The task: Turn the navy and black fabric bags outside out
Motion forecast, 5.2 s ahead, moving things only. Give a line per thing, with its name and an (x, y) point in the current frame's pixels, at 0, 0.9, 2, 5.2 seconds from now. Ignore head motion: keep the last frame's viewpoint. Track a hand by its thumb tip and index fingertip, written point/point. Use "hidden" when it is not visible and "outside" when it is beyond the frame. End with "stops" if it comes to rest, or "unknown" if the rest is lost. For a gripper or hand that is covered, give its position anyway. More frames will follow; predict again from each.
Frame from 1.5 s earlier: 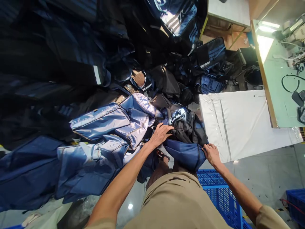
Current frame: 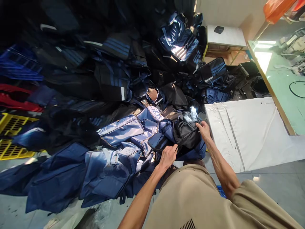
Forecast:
navy and black fabric bag: (183, 135) (174, 137) (182, 137) (183, 147)
left hand: (176, 148)/(177, 147) (167, 166)/(169, 163) (176, 141)/(176, 143) (184, 134)/(185, 131)
right hand: (195, 122)/(199, 126) (183, 131)/(179, 124) (203, 136)/(207, 130) unknown

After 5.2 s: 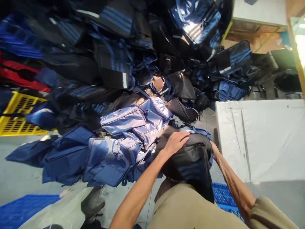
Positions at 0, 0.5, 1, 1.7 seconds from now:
navy and black fabric bag: (187, 156) (185, 145) (185, 144) (183, 139)
left hand: (189, 141)/(191, 136) (183, 155)/(182, 141) (168, 160)/(177, 145) (169, 154)/(172, 148)

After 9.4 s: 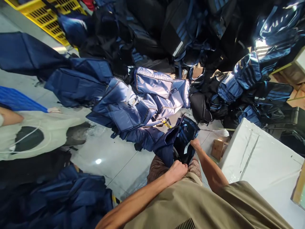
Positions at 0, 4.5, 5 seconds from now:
navy and black fabric bag: (176, 141) (211, 128) (224, 129)
left hand: (184, 171)/(186, 169) (221, 135)/(226, 122) (213, 131)/(219, 120)
right hand: (188, 137)/(190, 138) (218, 135)/(212, 141) unknown

